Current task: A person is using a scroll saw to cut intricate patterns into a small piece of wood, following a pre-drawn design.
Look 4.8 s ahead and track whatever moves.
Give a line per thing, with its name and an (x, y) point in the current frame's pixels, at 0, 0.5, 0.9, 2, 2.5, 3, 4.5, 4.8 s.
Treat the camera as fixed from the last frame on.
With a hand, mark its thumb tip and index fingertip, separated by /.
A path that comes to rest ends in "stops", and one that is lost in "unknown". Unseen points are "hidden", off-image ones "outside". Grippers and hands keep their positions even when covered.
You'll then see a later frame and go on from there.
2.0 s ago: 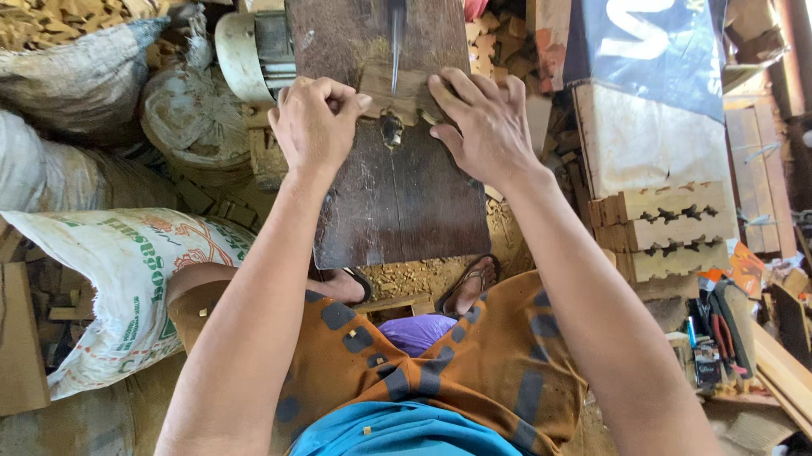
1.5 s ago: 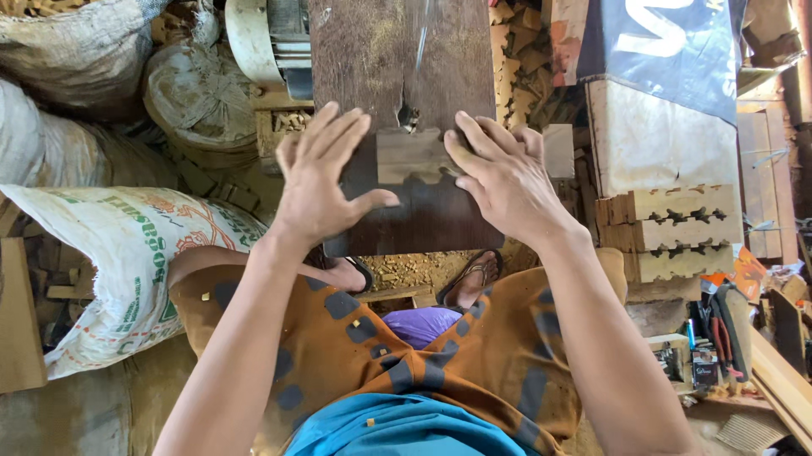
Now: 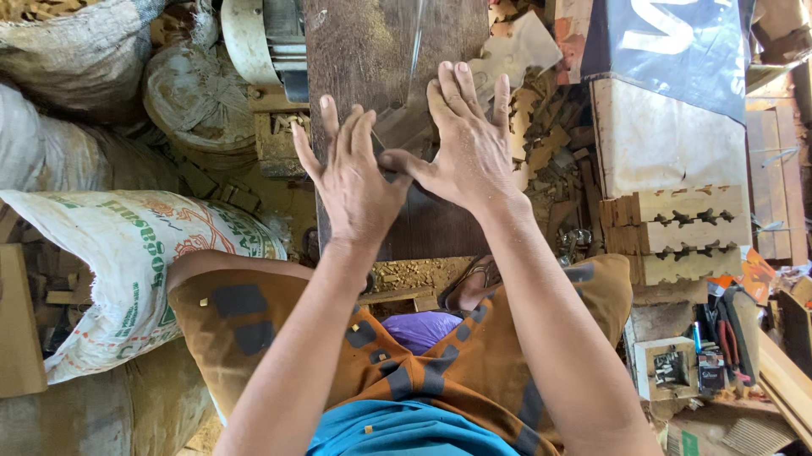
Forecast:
wooden slat with jagged cut-out edges: (467, 86) (444, 62) (434, 47) (379, 51) (357, 65) (344, 78) (545, 324) (498, 326)
left hand: (395, 165)/(371, 116) (405, 158)/(380, 126) (391, 74)/(367, 40) (399, 92)/outside (401, 106)/(384, 37) (392, 101)/(363, 44) (422, 299)/(420, 262) (370, 315)/(366, 269)
right hand: (388, 154)/(435, 82) (404, 161)/(416, 67) (423, 167)/(404, 77) (408, 142)/(431, 61) (425, 137)/(405, 49) (424, 133)/(396, 57) (624, 399)/(665, 346) (587, 393)/(605, 328)

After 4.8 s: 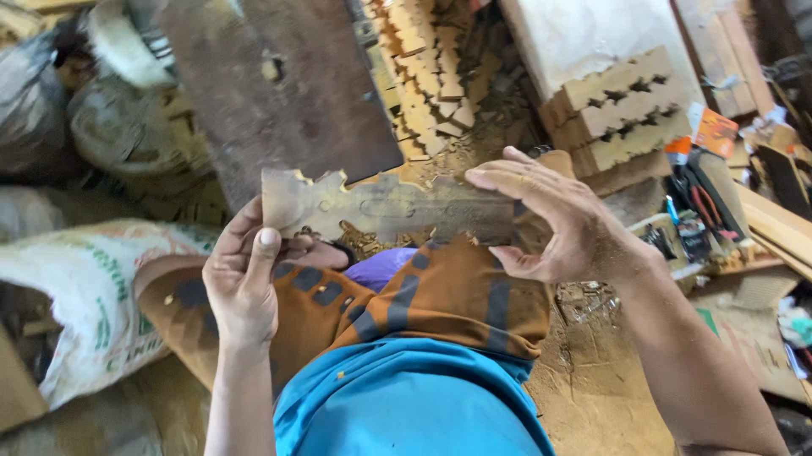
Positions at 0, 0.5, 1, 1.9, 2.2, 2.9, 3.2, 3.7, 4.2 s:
wooden slat with jagged cut-out edges: (391, 209) (305, 206) (153, 193) (183, 66) (199, 83) (221, 93) (222, 90) (223, 86) (225, 82)
left hand: (271, 233)/(267, 200) (194, 254)/(193, 226) (69, 263)/(75, 264) (144, 137)/(121, 130) (150, 145)/(126, 137) (171, 158)/(145, 144) (171, 153)/(144, 138) (170, 146)/(154, 131) (167, 141)/(143, 126)
right hand: (491, 246)/(475, 174) (409, 221)/(375, 160) (343, 144)/(328, 132) (330, 5)/outside (328, 13)/(263, 8) (339, 33)/(285, 25) (337, 39)/(288, 25) stops

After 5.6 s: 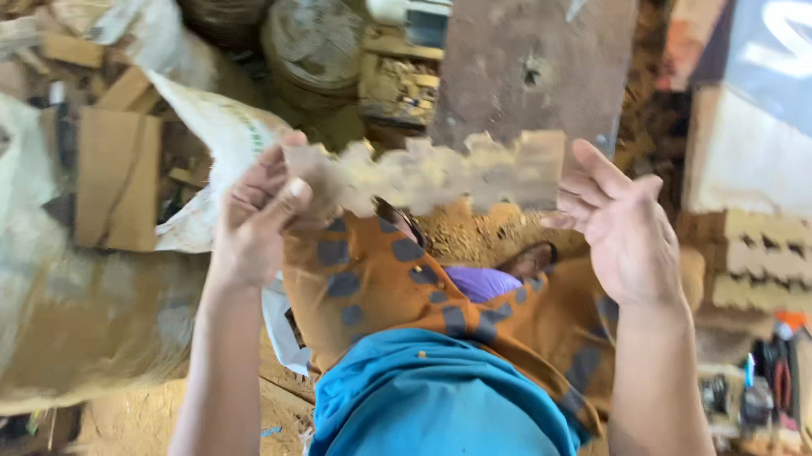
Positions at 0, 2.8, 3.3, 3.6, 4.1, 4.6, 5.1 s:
wooden slat with drawn pattern: hidden (729, 348) (724, 284) (580, 192) (568, 131) (583, 92) (586, 87)
right hand: (626, 198)/(584, 174) (711, 374)/(698, 374) (805, 360)/(793, 345) (676, 198)/(664, 196) (546, 165)/(571, 103) (546, 126)/(575, 66) (546, 121)/(576, 61)

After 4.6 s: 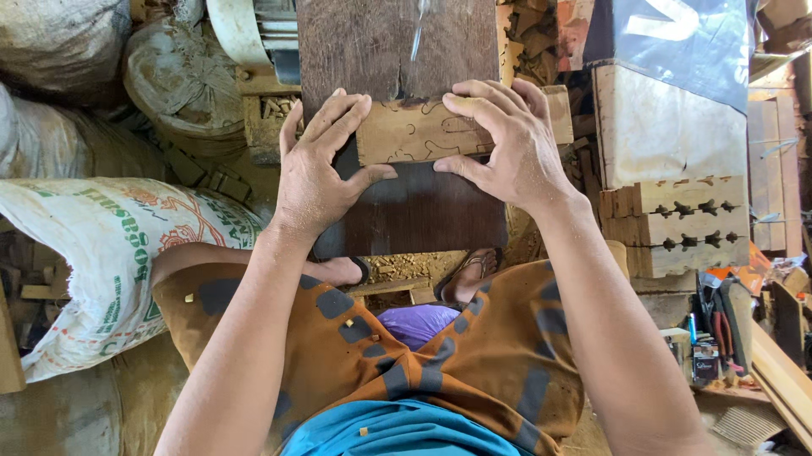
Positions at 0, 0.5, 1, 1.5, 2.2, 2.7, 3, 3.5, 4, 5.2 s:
wooden slat with drawn pattern: (463, 127) (465, 121) (468, 116) (469, 97) (451, 63) (443, 56) (440, 50) (436, 34) (435, 31) (375, 8)
left hand: (395, 171)/(368, 101) (394, 165)/(370, 96) (398, 162)/(372, 94) (400, 159)/(377, 101) (442, 175)/(399, 122) (427, 169)/(409, 130) (395, 162)/(408, 131) (366, 64)/(360, 40) (412, 63)/outside (401, 59)/outside
right hand: (435, 166)/(447, 101) (433, 161)/(448, 95) (439, 157)/(448, 90) (379, 166)/(441, 77) (402, 165)/(423, 45) (419, 153)/(409, 43) (423, 156)/(409, 44) (423, 155)/(400, 33) (423, 147)/(425, 46) (404, 118)/(439, 33)

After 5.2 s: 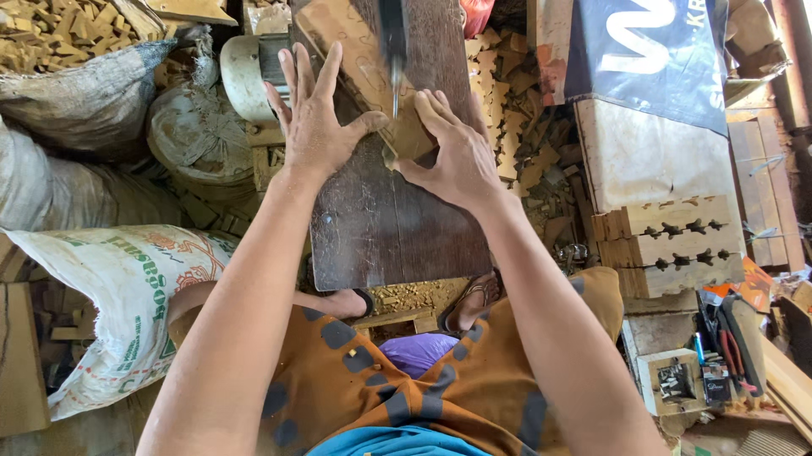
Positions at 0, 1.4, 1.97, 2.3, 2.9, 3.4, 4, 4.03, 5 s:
wooden slat with drawn pattern: (364, 73) (332, 89) (523, 201) (361, 228) (335, 182) (336, 178) (337, 176) (337, 177) (380, 214)
left hand: (389, 112)/(335, 43) (302, 87)/(309, 75) (251, 241)/(238, 222) (331, 261)/(301, 194) (309, 215)/(276, 154) (307, 212)/(272, 153) (308, 213)/(274, 155) (310, 215)/(275, 157) (338, 302)/(338, 255)
right hand: (393, 162)/(420, 89) (413, 125)/(397, 63) (586, 263)/(585, 195) (437, 249)/(434, 198) (416, 201)/(411, 151) (413, 195)/(407, 145) (417, 191)/(406, 140) (420, 190)/(406, 139) (450, 158)/(398, 119)

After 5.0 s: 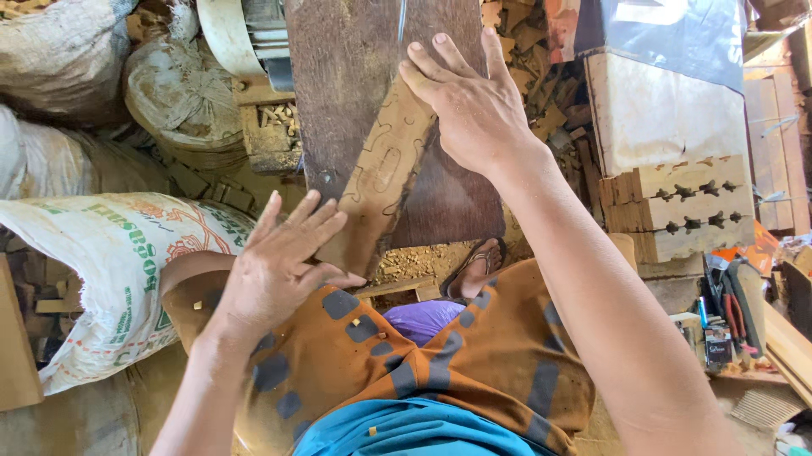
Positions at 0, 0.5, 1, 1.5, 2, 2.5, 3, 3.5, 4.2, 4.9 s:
wooden slat with drawn pattern: (384, 171) (416, 168) (433, 162) (433, 154) (439, 150) (446, 129) (458, 111) (462, 78) (496, 78) hidden
left hand: (341, 266)/(339, 215) (417, 274)/(397, 229) (452, 263)/(429, 225) (457, 256)/(434, 219) (461, 249)/(440, 214) (439, 196)/(424, 179) (386, 76)/(382, 83) (380, 80)/(373, 87) (380, 84)/(368, 87) (161, 400)/(157, 370)
right hand: (460, 108)/(402, 64) (454, 99)/(395, 56) (448, 92)/(391, 54) (443, 85)/(387, 49) (390, 134)/(387, 41) (407, 154)/(374, 40) (422, 140)/(396, 36) (432, 108)/(435, 47) (449, 103)/(465, 51) unknown

